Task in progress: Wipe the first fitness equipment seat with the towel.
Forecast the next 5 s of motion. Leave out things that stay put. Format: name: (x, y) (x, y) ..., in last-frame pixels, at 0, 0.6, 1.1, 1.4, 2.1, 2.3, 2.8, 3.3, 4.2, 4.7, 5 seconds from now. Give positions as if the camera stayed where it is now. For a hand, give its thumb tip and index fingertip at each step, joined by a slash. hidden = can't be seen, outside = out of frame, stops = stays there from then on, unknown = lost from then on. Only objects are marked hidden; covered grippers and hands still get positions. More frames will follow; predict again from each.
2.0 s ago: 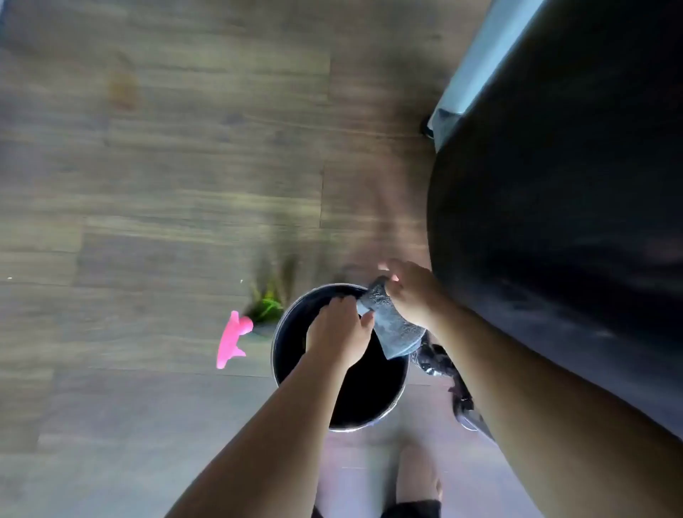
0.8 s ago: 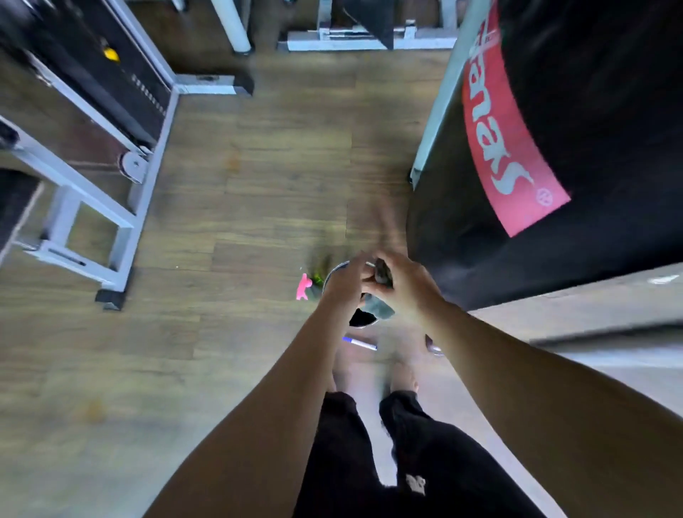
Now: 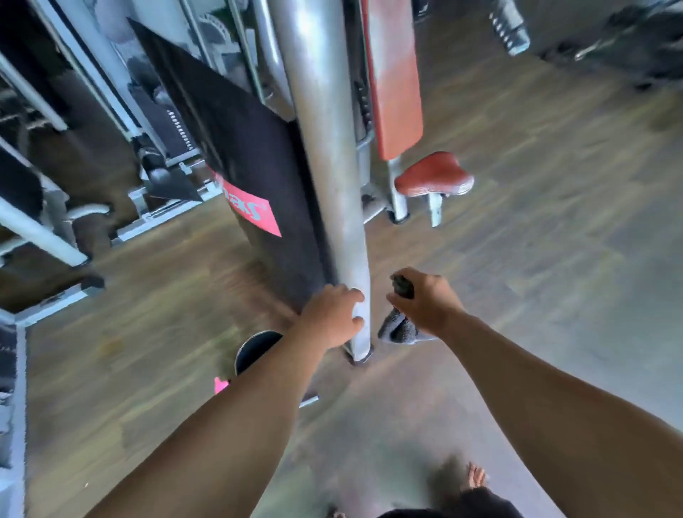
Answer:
dark gray towel: (401, 318) (670, 231) (623, 147) (580, 120) (500, 128) (479, 146) (453, 169) (447, 167) (445, 162) (442, 154) (451, 161)
left hand: (358, 318)/(360, 300) (597, 227)/(590, 213) (562, 152)/(556, 146) (532, 132)/(521, 128) (467, 150)/(457, 148) (456, 162)/(447, 162) (445, 180)/(427, 177) stops
right hand: (392, 297)/(395, 284) (663, 207)/(661, 197) (615, 129)/(617, 121) (570, 110)/(571, 106) (488, 124)/(486, 119) (466, 143)/(465, 139) (448, 166)/(442, 160) (441, 171)/(432, 166) (439, 168)/(429, 166) (434, 160)/(428, 157) (447, 167)/(437, 165)

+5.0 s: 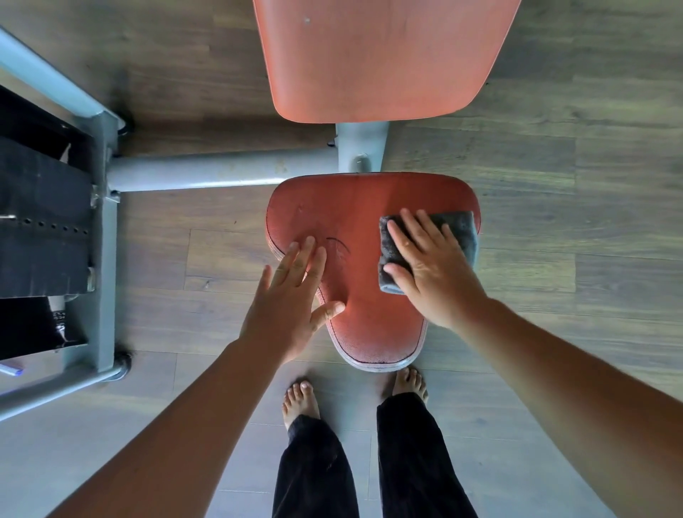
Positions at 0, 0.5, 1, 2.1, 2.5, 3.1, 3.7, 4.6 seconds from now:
dark gray towel: (427, 251) (397, 239) (365, 237) (308, 193) (305, 198) (360, 272) (375, 277) (404, 299)
left hand: (343, 299)/(319, 245) (321, 286)/(293, 237) (309, 281)/(274, 230) (312, 280)/(258, 228) (313, 282)/(260, 236) (319, 305)/(284, 257) (334, 340)/(314, 291) (342, 322)/(334, 274)
right hand: (391, 266)/(394, 228) (358, 259)/(357, 219) (331, 266)/(323, 224) (272, 225)/(259, 192) (273, 235)/(257, 201) (333, 311)/(316, 272) (339, 297)/(332, 262) (366, 310)/(370, 270)

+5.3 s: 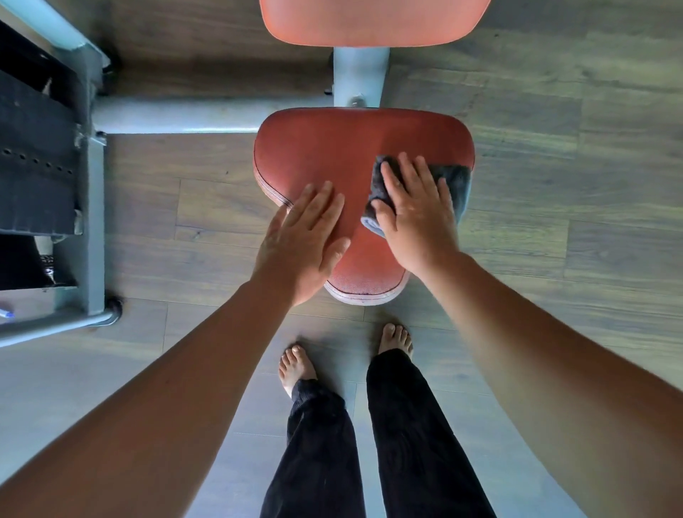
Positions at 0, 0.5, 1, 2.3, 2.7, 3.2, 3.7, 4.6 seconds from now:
dark gray towel: (418, 197) (434, 166) (393, 177) (315, 150) (371, 221) (375, 233) (382, 224) (443, 289)
left hand: (345, 234)/(336, 192) (344, 235)/(335, 194) (343, 238)/(330, 196) (322, 257)/(296, 214) (322, 270)/(303, 227) (318, 279)/(306, 229) (321, 269)/(310, 217) (394, 253)/(395, 201)
right hand: (377, 202)/(387, 167) (390, 167)/(406, 135) (351, 196)/(354, 158) (276, 177)/(268, 138) (331, 249)/(332, 207) (329, 258)/(340, 201) (342, 242)/(349, 208) (453, 279)/(457, 259)

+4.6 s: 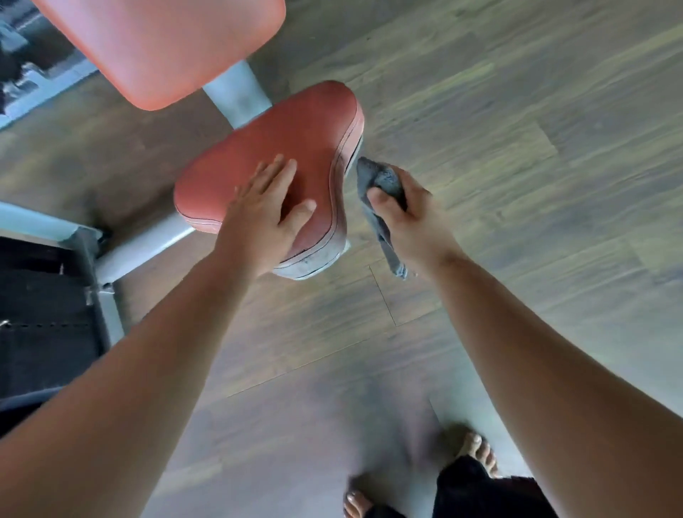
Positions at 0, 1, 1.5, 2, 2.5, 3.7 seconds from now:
dark gray towel: (381, 208) (343, 216) (341, 213) (339, 211) (348, 140) (358, 245)
left hand: (309, 199)/(290, 160) (310, 194)/(305, 160) (308, 196)/(305, 161) (312, 204)/(305, 161) (314, 198)/(308, 158) (310, 196)/(304, 169)
right hand: (377, 189)/(375, 172) (337, 227)/(346, 192) unknown

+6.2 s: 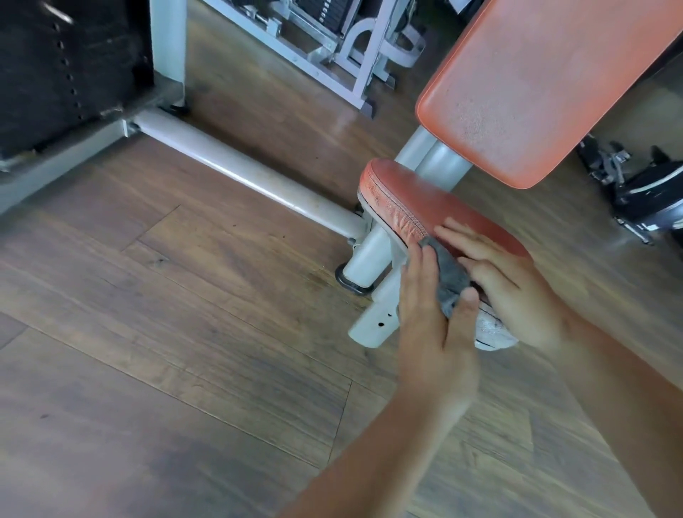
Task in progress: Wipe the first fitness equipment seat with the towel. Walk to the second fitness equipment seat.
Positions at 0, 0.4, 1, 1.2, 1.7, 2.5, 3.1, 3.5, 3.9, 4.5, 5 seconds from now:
dark gray towel: hidden (394, 208) (426, 266) (405, 223) (407, 224) (674, 146) hidden hidden hidden outside outside

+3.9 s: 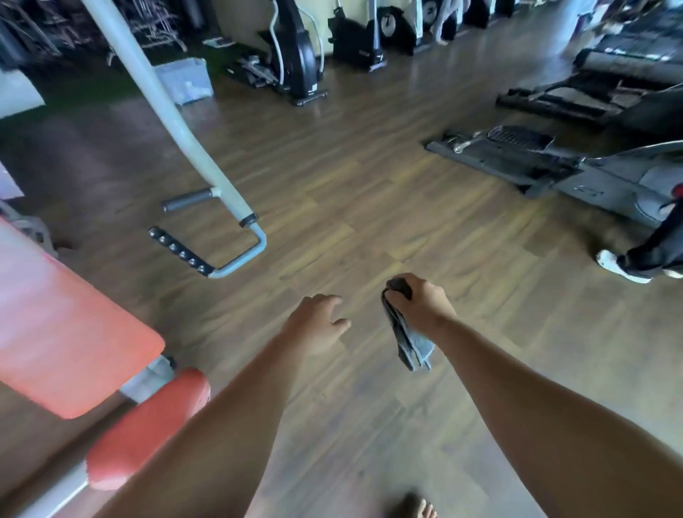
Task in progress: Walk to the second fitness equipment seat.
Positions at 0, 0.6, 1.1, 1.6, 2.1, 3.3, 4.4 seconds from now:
dark gray towel: (408, 327) (373, 184) (326, 119) (258, 95) (209, 72) (100, 50) (5, 52)
left hand: (350, 319)/(339, 298) (329, 194)/(323, 188) (292, 131)/(287, 131) (232, 104)/(225, 104) (185, 84)/(180, 86) (83, 62)/(77, 64) outside
right hand: (389, 292)/(392, 284) (359, 164)/(361, 162) (311, 106)/(313, 107) (246, 85)/(247, 87) (196, 65)/(198, 67) (87, 43)/(94, 49) outside

